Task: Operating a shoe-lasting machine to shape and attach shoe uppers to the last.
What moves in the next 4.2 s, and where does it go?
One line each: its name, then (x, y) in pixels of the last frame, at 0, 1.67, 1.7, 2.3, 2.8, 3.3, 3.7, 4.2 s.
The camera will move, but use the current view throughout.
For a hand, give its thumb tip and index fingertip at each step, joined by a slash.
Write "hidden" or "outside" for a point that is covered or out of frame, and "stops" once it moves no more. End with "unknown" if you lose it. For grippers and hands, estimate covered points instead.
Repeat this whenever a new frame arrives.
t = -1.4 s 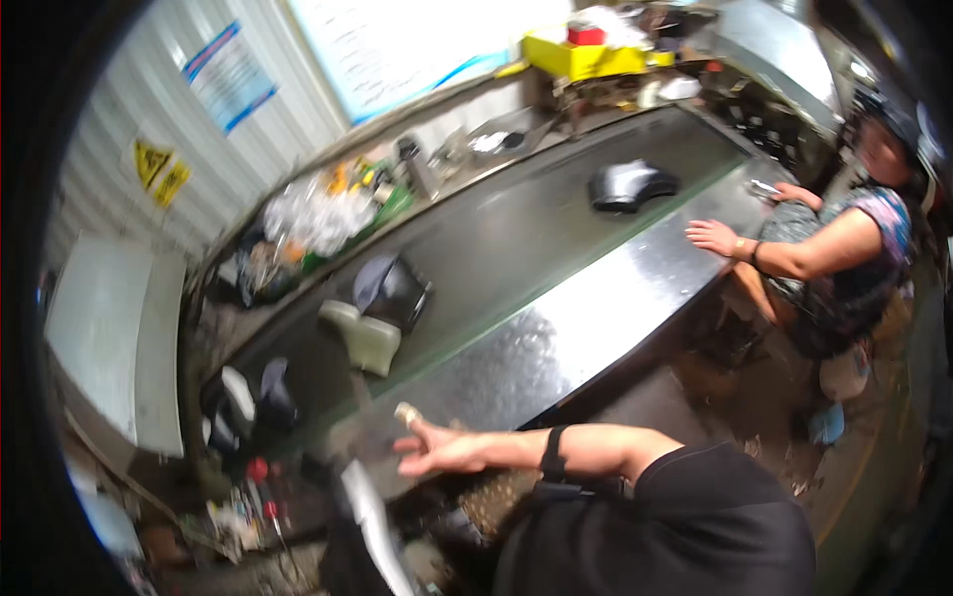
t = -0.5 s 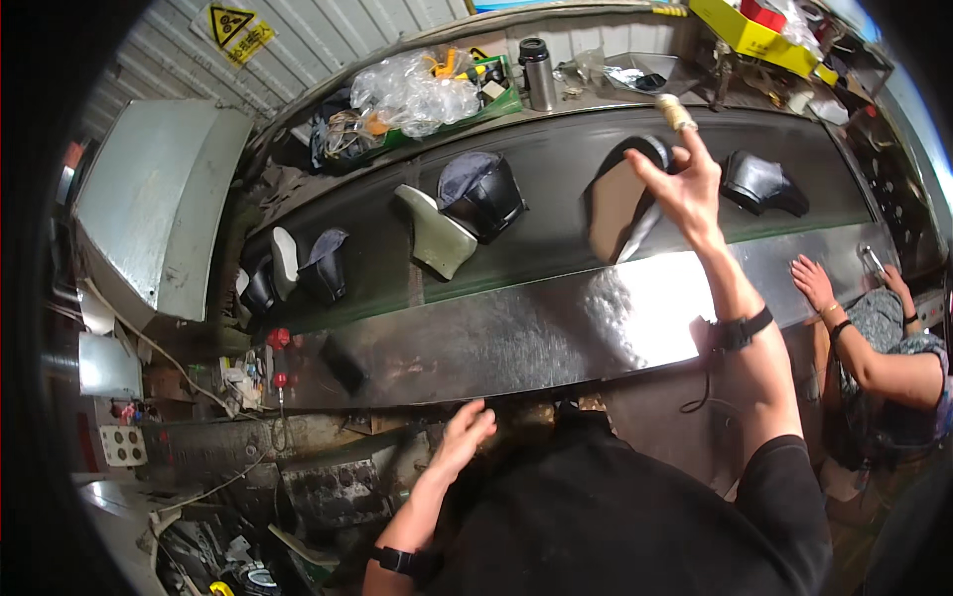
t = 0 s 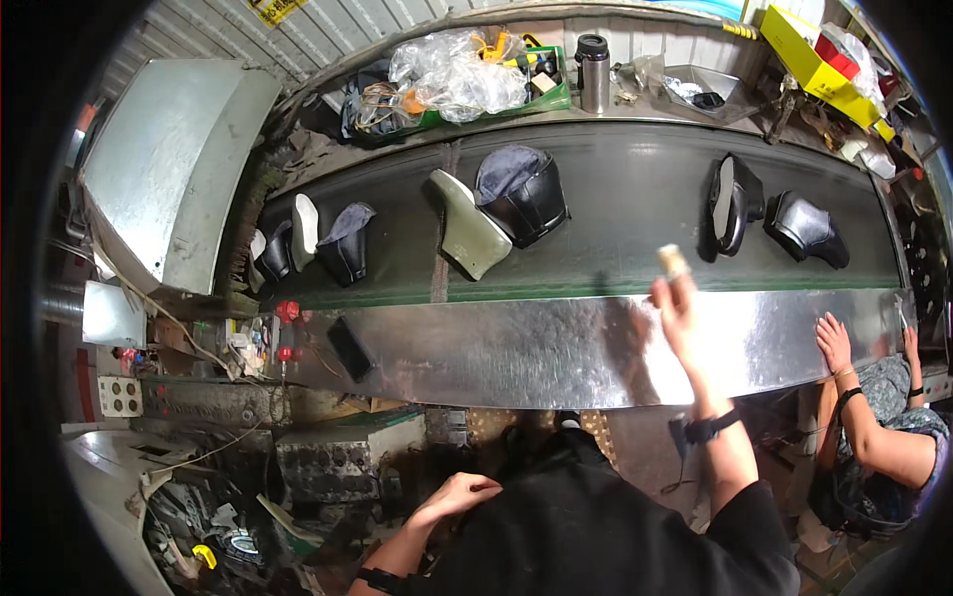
left hand: (497, 493)/(496, 488) (468, 241)/(478, 233) (471, 243)/(481, 236) (508, 279)/(514, 271) (515, 278)/(519, 271) (553, 289)/(559, 288) (571, 301)/(580, 302) (587, 321)/(588, 319)
right hand: (657, 288)/(668, 255) (302, 559)/(297, 434) (296, 559)/(294, 432) (242, 536)/(228, 401) (285, 589)/(256, 482) (210, 436)/(219, 339) (313, 585)/(278, 502) (288, 518)/(261, 438)

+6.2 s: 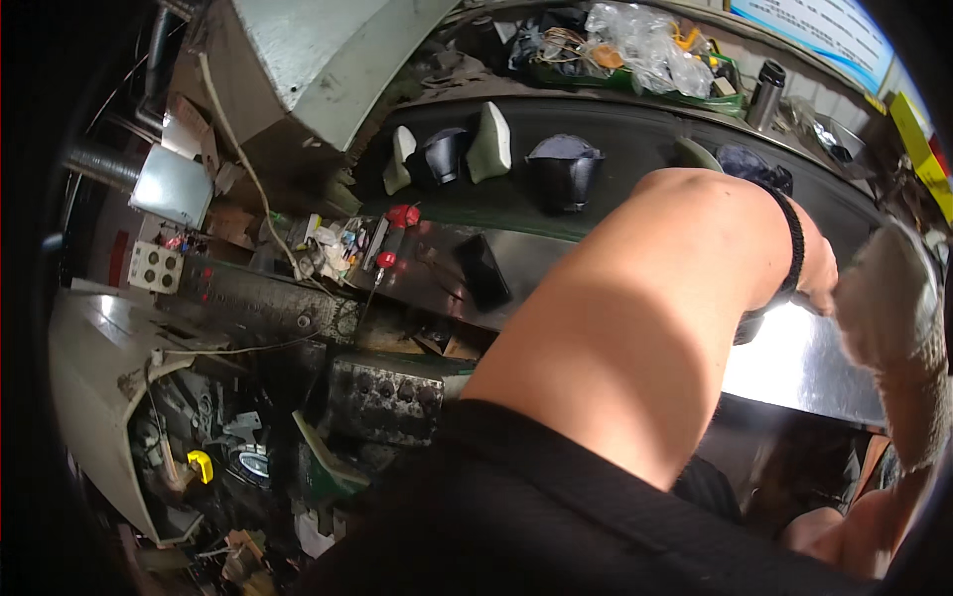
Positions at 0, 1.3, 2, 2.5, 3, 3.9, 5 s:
black leather boot upper: (753, 168) (753, 168) (753, 168) (765, 217) (797, 326) (804, 342) (796, 338)
pale green shoe last: (695, 155) (695, 155) (695, 155) (695, 155) (720, 191) (721, 316) (744, 297)
left hand: (931, 276)/(928, 270) (717, 319)/(715, 317) (585, 354)/(576, 356) (588, 318)/(579, 323) (680, 243)/(679, 182) (687, 393)/(699, 390) (795, 317)/(801, 338)
right hand: (743, 376)/(611, 314) (805, 357)/(778, 307) (791, 248)/(816, 262) (770, 249)/(806, 261) (782, 402)/(795, 381) (774, 368)/(782, 358) (790, 409)/(829, 390)

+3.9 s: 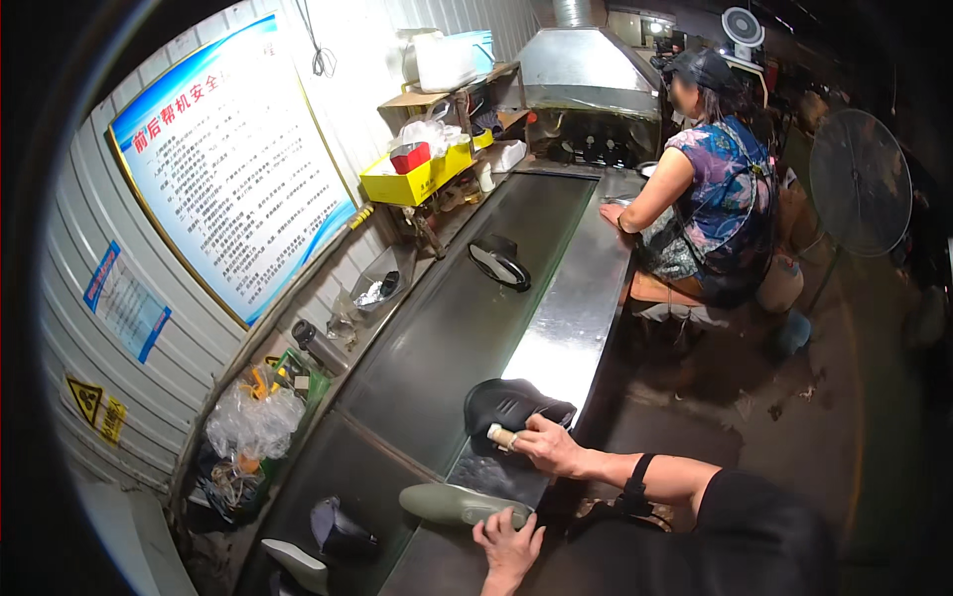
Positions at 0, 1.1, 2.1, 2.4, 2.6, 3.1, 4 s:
black leather boot upper: (511, 413) (485, 447) (535, 405) (518, 441) (488, 513) (479, 507) (496, 515)
pale green shoe last: (459, 505) (429, 502) (480, 501) (499, 509) (499, 509) (527, 523) (552, 531)
left hand: (534, 530)/(532, 521) (458, 457)/(485, 445) (465, 489)/(446, 492) (408, 480)/(439, 477) (424, 494)/(440, 491) (414, 495)/(414, 494) (422, 519)/(429, 520)
right hand: (527, 448)/(517, 442) (547, 461)/(546, 406) (609, 405)/(587, 419) (586, 420)/(575, 403) (583, 521)/(564, 504) (537, 536)/(535, 477) (571, 537)/(535, 502)

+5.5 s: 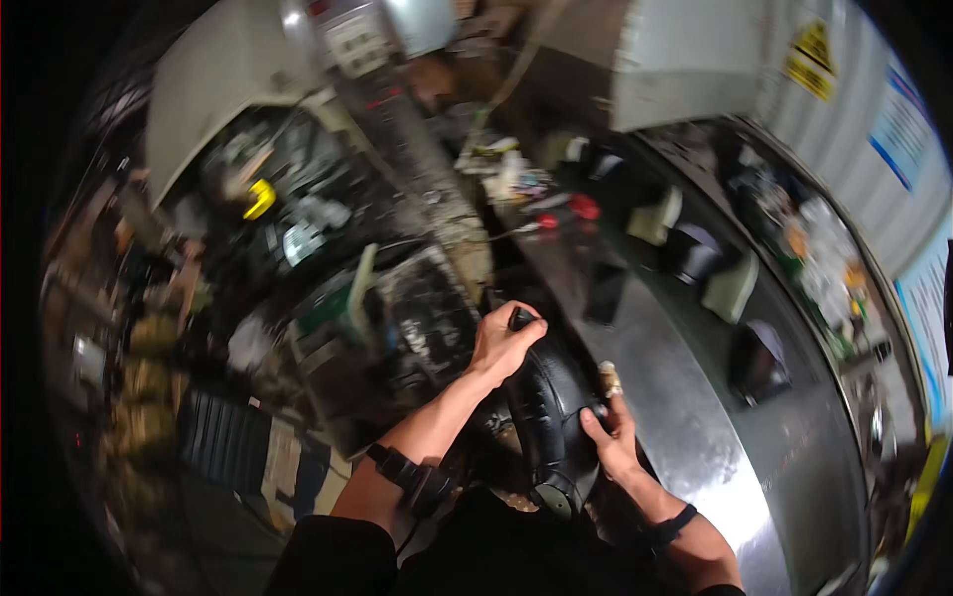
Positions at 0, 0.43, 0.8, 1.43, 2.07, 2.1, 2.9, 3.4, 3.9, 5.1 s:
black leather boot upper: (551, 410) (280, 312) (246, 270) (258, 254) (283, 264) (282, 265) (281, 265) (281, 265) (281, 265) hidden
pale green shoe last: (557, 496) (324, 390) (276, 307) (276, 285) (294, 304) (293, 307) (278, 300) (278, 300) (278, 300) hidden
left hand: (541, 325)/(535, 323) (295, 255)/(313, 259) (267, 290)/(285, 282) (290, 285)/(305, 279) (308, 297)/(318, 296) (310, 299)/(319, 298) (285, 361)/(287, 359) (326, 408)/(330, 418) (285, 352)/(281, 346) (525, 392)/(536, 368)
right hand: (581, 413)/(599, 383) (376, 314)/(379, 316) (336, 283)/(335, 277) (335, 270)/(333, 269) (347, 279)/(347, 269) (346, 280)/(347, 269) (378, 263)/(385, 264) (460, 290)/(474, 296) (538, 390)/(540, 389) (767, 447)/(776, 471)

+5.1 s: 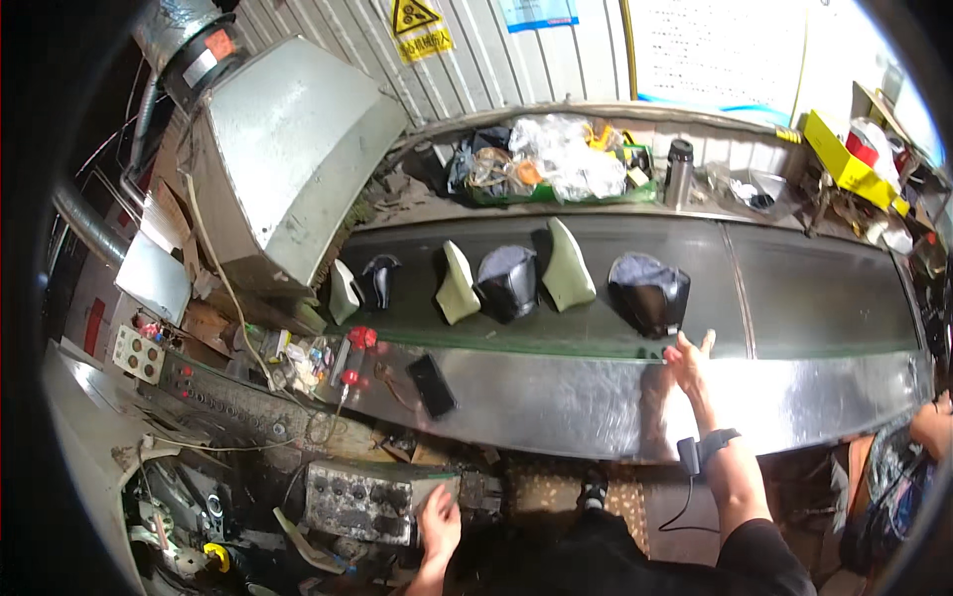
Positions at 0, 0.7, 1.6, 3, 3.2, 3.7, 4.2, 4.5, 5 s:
black leather boot upper: (649, 292) (621, 351) (627, 392) (691, 425) (717, 408) (686, 447) (630, 412) (621, 427) (619, 440)
pale green shoe last: (566, 267) (566, 267) (566, 267) (611, 307) (625, 380) (632, 438) (634, 464) (629, 484) (626, 490)
left hand: (457, 508)/(444, 486) (569, 402)/(583, 413) (606, 389)/(617, 389) (579, 337)/(595, 299) (607, 414)/(630, 390) (624, 359)/(638, 377) (618, 350)/(613, 351) (593, 371)/(594, 375) (628, 391)/(601, 373)
right hand: (679, 335)/(710, 334) (661, 398)/(694, 365) (660, 436)/(671, 414) (705, 471)/(712, 462) (729, 475)/(725, 466) (715, 478)/(738, 457) (611, 477)/(686, 455) (616, 496)/(663, 456) (618, 488)/(638, 460)

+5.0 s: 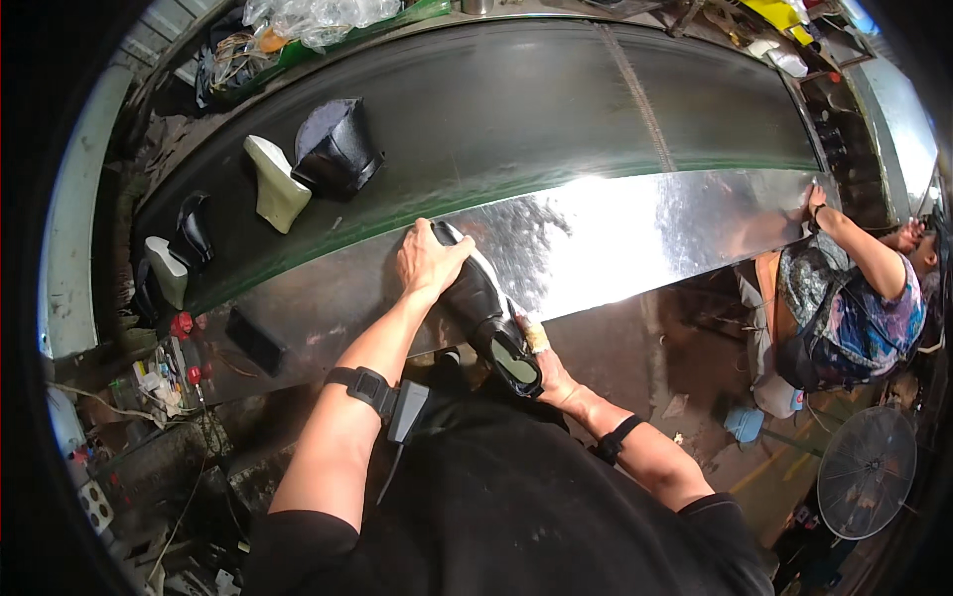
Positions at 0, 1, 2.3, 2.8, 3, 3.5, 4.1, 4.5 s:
black leather boot upper: (479, 302) (294, 559) outside outside outside outside stops
pale green shoe last: (512, 362) (420, 515) outside outside outside stops
left hand: (468, 240)/(428, 227) (248, 420)/(258, 417) outside outside outside outside/(283, 584) (345, 556)/(341, 544) outside
right hand: (502, 363)/(512, 320) (345, 420)/(330, 383) (261, 590)/(253, 574) (257, 584)/(249, 569) (259, 575)/(250, 559) (255, 574)/(246, 554) (244, 563)/(242, 550) (253, 581)/(246, 567)

